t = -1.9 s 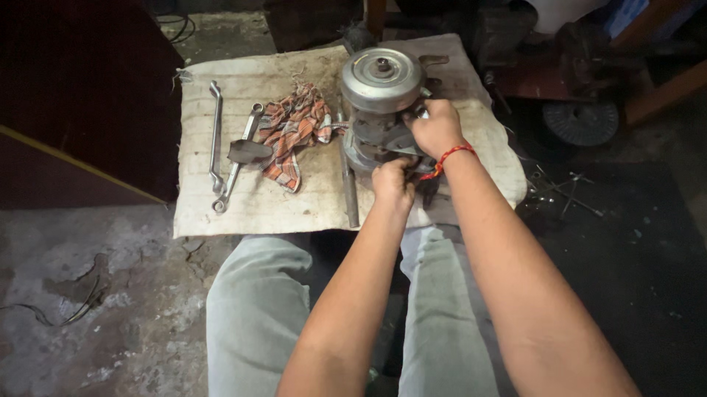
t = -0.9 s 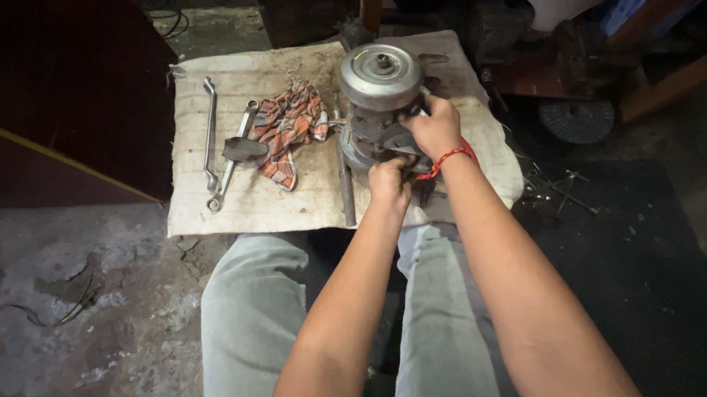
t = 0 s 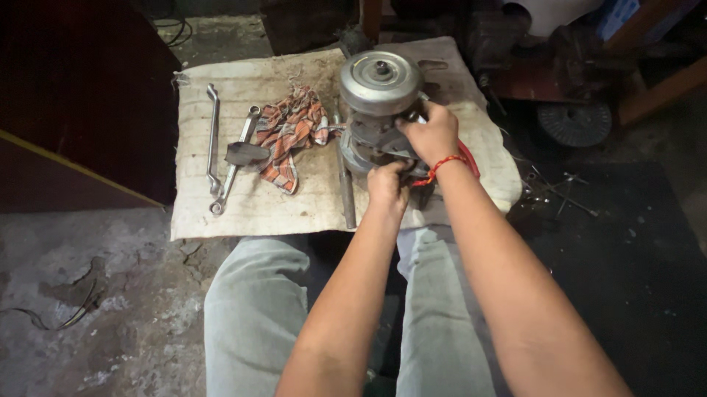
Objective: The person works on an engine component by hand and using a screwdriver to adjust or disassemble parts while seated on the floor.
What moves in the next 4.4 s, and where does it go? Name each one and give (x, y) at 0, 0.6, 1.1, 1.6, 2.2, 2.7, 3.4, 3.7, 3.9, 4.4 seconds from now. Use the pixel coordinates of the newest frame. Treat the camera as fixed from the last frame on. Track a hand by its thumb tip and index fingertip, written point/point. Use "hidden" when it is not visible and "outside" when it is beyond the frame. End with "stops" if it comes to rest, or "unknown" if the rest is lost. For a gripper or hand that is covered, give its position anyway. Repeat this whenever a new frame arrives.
right hand: (401, 121)/(408, 110) (403, 112)/(410, 105) (401, 118)/(413, 115) (404, 106)/(413, 97) (409, 109)/(413, 104) (410, 109)/(413, 99) (401, 112)/(410, 104) (405, 113)/(411, 107) (405, 116)/(410, 110) (400, 113)/(409, 107)

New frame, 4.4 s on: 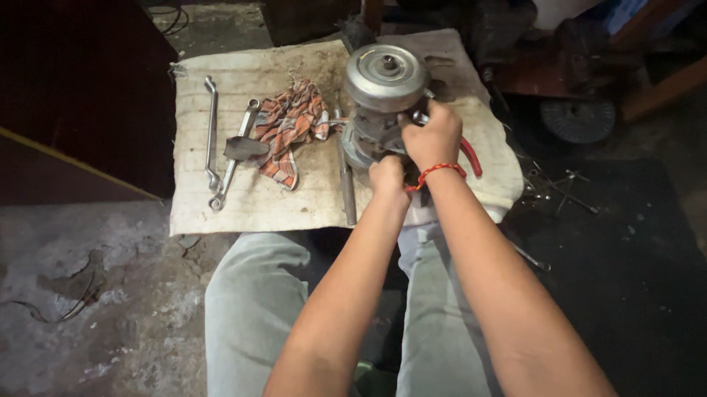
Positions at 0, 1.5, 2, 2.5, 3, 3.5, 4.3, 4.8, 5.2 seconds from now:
silver offset ring wrench: (430, 132) (482, 118) (495, 152) (489, 133) (472, 115) (456, 136) (473, 115) (492, 151) (473, 143)
right hand: (402, 115)/(412, 109) (470, 128)/(474, 118) (478, 170)/(483, 170) (475, 143)/(484, 143) (452, 109)/(447, 104) (439, 127)/(435, 131) (462, 116)/(451, 99) (481, 147)/(456, 121) (466, 145)/(474, 168)

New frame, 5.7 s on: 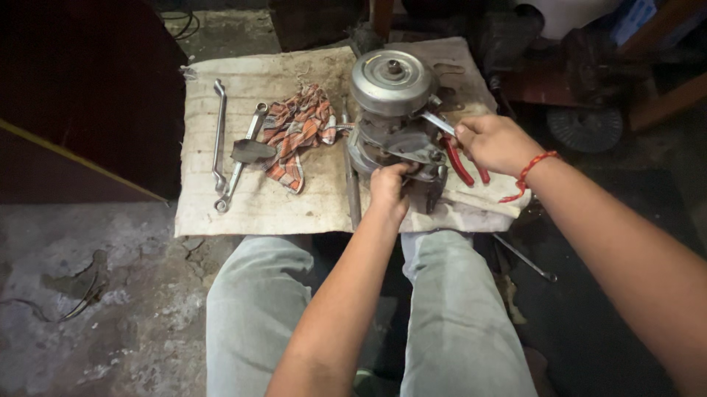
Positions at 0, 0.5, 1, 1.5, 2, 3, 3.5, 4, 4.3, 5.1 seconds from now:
silver offset ring wrench: (460, 137) (452, 158) (463, 131) (460, 92) (468, 114) (445, 134) (448, 140) (456, 126) (457, 128) (456, 136)
right hand: (456, 128)/(455, 143) (438, 134)/(431, 150) (455, 122)/(449, 131) (445, 111)/(437, 87) (440, 113)/(444, 103) (412, 122)/(421, 113) (413, 123)/(419, 114) (407, 121)/(426, 111) (406, 123)/(432, 116) (407, 123)/(420, 113)

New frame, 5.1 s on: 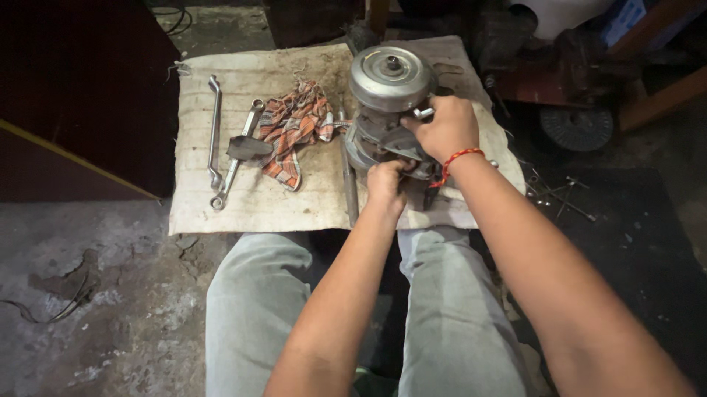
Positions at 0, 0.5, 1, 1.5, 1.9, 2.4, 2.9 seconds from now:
right hand: (405, 121)/(417, 111) (421, 120)/(422, 112) (403, 120)/(420, 109) (418, 120)/(429, 113) (406, 124)/(421, 110) (413, 120)/(422, 112) (403, 117)/(418, 108)

